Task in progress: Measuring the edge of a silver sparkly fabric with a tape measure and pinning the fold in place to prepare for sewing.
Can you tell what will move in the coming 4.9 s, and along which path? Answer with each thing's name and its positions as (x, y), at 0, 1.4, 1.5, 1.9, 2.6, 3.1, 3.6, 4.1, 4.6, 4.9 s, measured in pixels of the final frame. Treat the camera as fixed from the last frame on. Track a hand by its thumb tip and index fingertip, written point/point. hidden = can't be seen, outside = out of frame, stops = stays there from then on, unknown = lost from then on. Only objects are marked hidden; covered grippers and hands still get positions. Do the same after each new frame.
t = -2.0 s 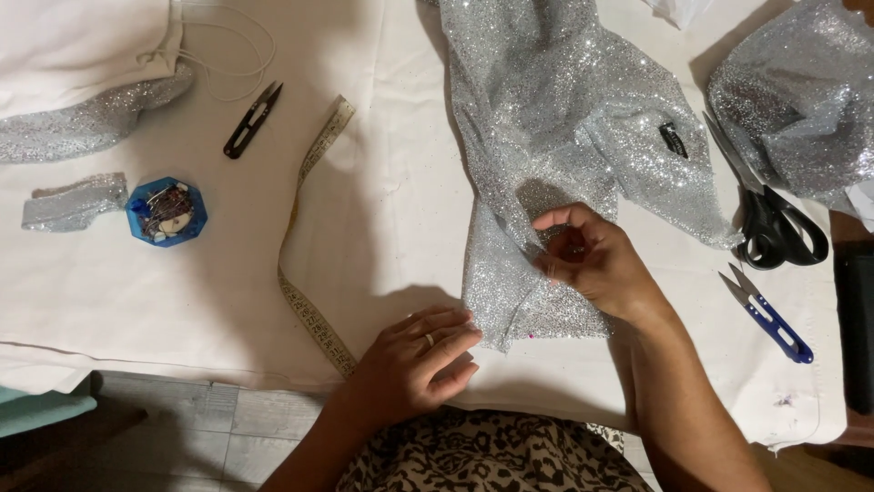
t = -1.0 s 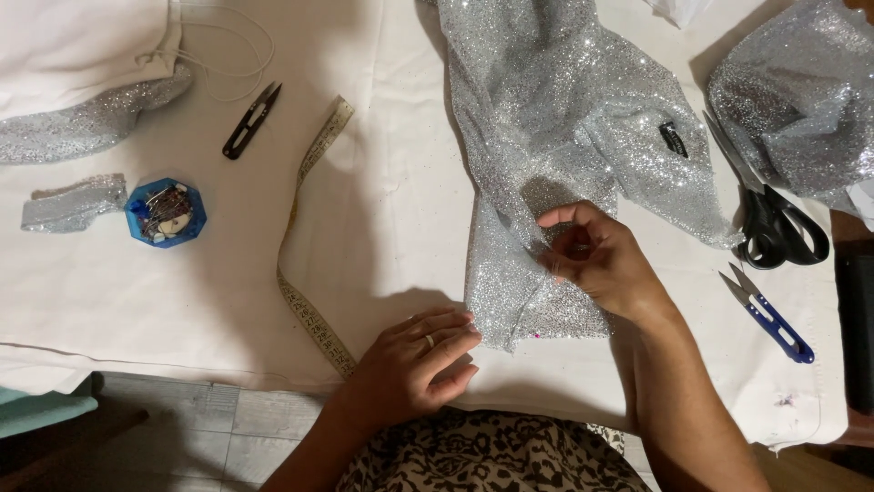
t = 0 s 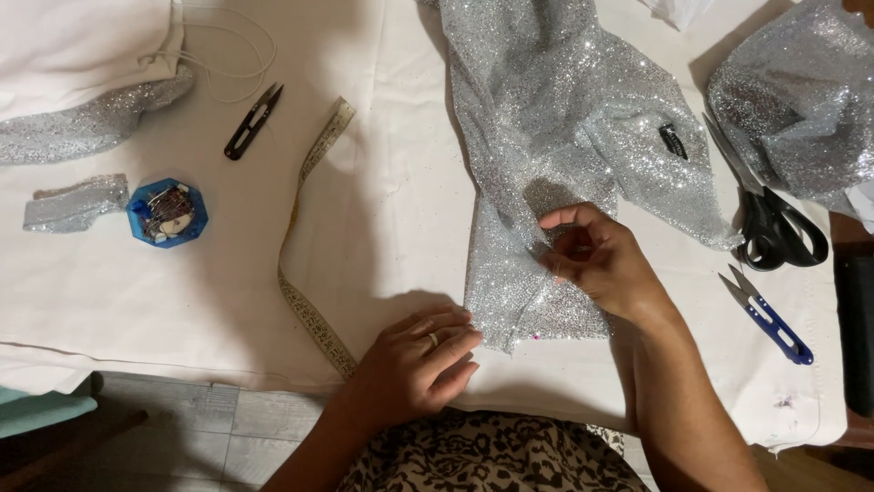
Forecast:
large silver sparkly fabric garment: (546, 163) (539, 153) (538, 151) (534, 150) (532, 150) stops
small sewing pin: hidden (509, 249) (526, 244) (485, 267) (471, 269) hidden hidden hidden hidden hidden
left hand: (472, 360)/(477, 337) (477, 327)/(465, 299) (476, 328)/(463, 300) (470, 328)/(453, 308) (460, 339)/(442, 312) (458, 340)/(442, 311) (453, 333)/(443, 314) (445, 331)/(435, 322) (446, 326)/(436, 303) (459, 340)/(460, 301)
right hand: (539, 262)/(539, 230) (517, 257)/(525, 220) (516, 261)/(520, 233) (476, 281)/(472, 259) (473, 284)/(472, 261) (474, 287)/(465, 265) (478, 300)/(464, 263) (470, 316)/(464, 267) (460, 320)/(459, 265) (461, 318)/(462, 266)

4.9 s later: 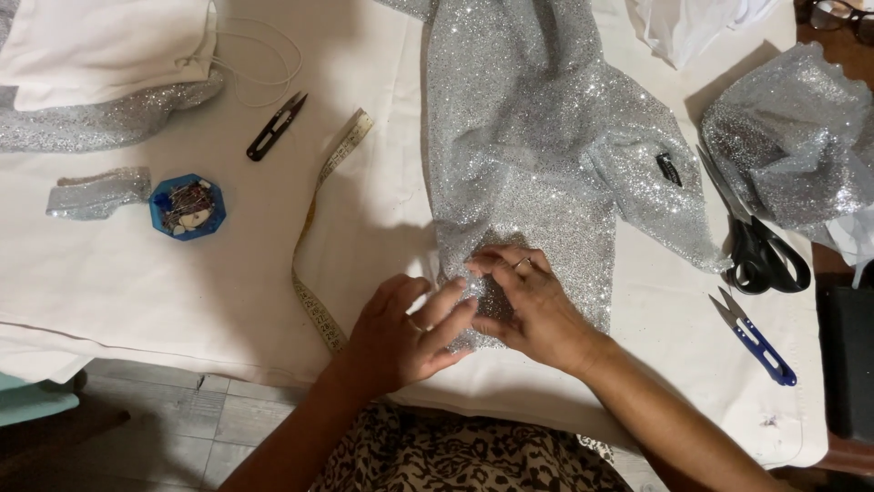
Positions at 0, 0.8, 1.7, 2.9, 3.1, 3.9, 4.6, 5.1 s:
large silver sparkly fabric garment: (539, 169) (540, 168) (536, 164) (529, 162) (527, 161) (523, 162) (525, 170) (527, 171)
small sewing pin: hidden hidden hidden hidden hidden (473, 279) (617, 227) (670, 255)
left hand: (464, 343)/(470, 304) (476, 343)/(444, 330) (438, 212)/(423, 195) (411, 226)/(406, 196) (405, 251)/(403, 201) (469, 324)/(473, 310) (468, 320)/(473, 310) (472, 340)/(473, 309)
right hand: (468, 321)/(471, 271) (474, 335)/(472, 278) (469, 346)/(468, 277) (469, 346)/(463, 273) (470, 343)/(460, 273) (469, 341)/(467, 259) (633, 254)/(634, 229) (683, 258)/(703, 244)

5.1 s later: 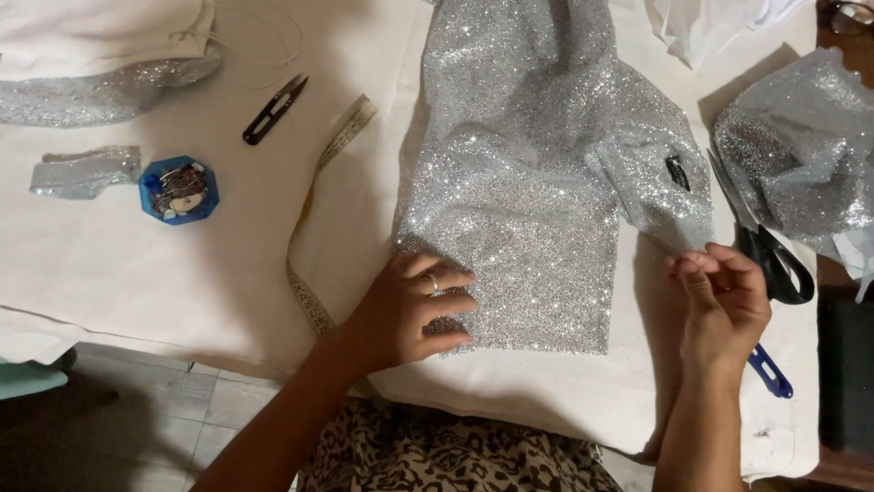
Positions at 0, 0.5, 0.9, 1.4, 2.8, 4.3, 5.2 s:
small sewing pin: (675, 261) (659, 259) (657, 260) (660, 260) (659, 260) hidden hidden
left hand: (470, 340)/(472, 308) (470, 338)/(472, 306) (471, 337)/(472, 304) (471, 338)/(471, 304) (466, 340)/(476, 271) (458, 345)/(449, 273) (392, 250)/(381, 242)
right hand: (688, 264)/(710, 251) (659, 267)/(667, 257) (659, 267)/(667, 257) (660, 266)/(667, 257) (657, 267)/(666, 257) (556, 303)/(543, 296) (465, 311)/(452, 288)

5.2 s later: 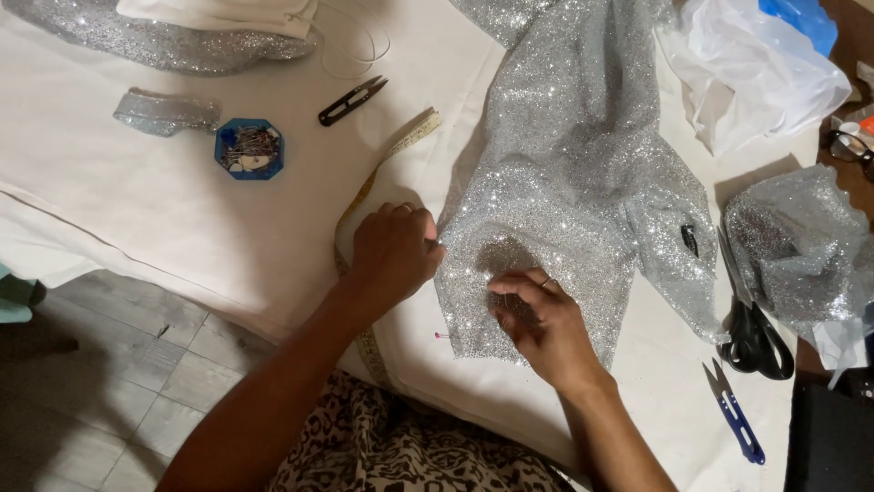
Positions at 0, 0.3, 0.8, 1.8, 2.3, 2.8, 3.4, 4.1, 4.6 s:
large silver sparkly fabric garment: (567, 195) (576, 201) (598, 207) (596, 217) stops
left hand: (435, 246)/(425, 237) (492, 253)/(480, 249) (578, 278)/(564, 270) (496, 331)/(495, 325) (491, 337)/(493, 325) (493, 342)/(500, 324) (493, 342)/(500, 323) (519, 351)/(518, 330) (521, 354)/(516, 322)
right hand: (493, 314)/(488, 290) (516, 299)/(521, 270) (562, 262)/(585, 236) (565, 304)/(579, 276) (567, 300)/(583, 275) (564, 293)/(584, 269) (540, 334)/(555, 313) (566, 274)/(579, 257) (569, 267)/(586, 254)

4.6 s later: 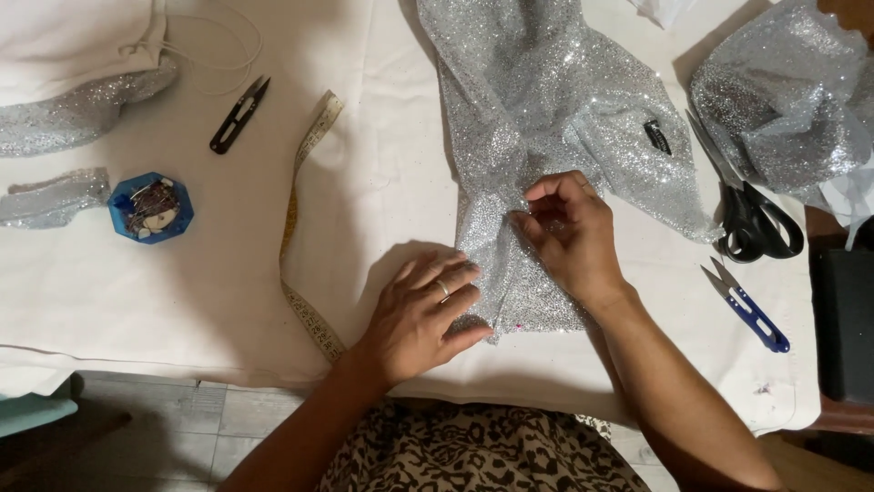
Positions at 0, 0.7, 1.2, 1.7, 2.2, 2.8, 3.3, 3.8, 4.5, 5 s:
small sewing pin: hidden hidden hidden hidden (512, 210) hidden hidden hidden (568, 298) (542, 315)
left hand: (492, 328)/(477, 297) (494, 336)/(469, 282) (494, 336)/(473, 267) (497, 336)/(493, 277) (493, 330)/(478, 257) (455, 238)/(436, 217) (464, 224)/(456, 218) (463, 225)/(455, 212) (458, 318)/(458, 319) (464, 321)/(457, 318)
right hand: (521, 218)/(533, 200) (494, 181)/(518, 152) (509, 220)/(520, 194) (502, 262)/(501, 244) (511, 218)/(511, 201) (506, 297)/(506, 284) (484, 324)/(494, 311) (491, 328)/(496, 309) (566, 313)/(564, 291) (546, 329)/(547, 312)

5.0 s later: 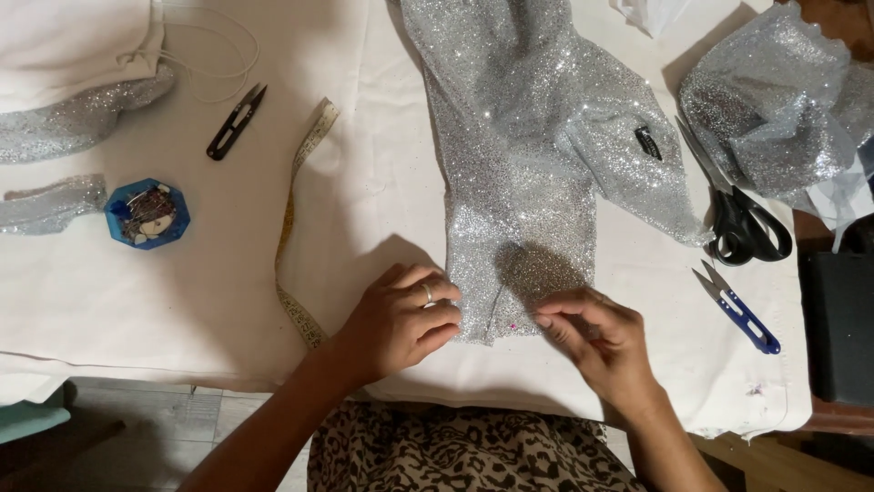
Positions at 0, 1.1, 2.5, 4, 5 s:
small sewing pin: (537, 317) hidden (533, 249) (474, 250) (482, 261)
left hand: (459, 323)/(452, 321) (436, 342)/(448, 336) (450, 311)/(456, 304) (452, 315)/(456, 291) (440, 250)/(438, 243)
right hand: (541, 331)/(541, 314) (521, 259)/(531, 245) (539, 256)/(531, 242) (473, 253)/(476, 250) (484, 265)/(485, 258)

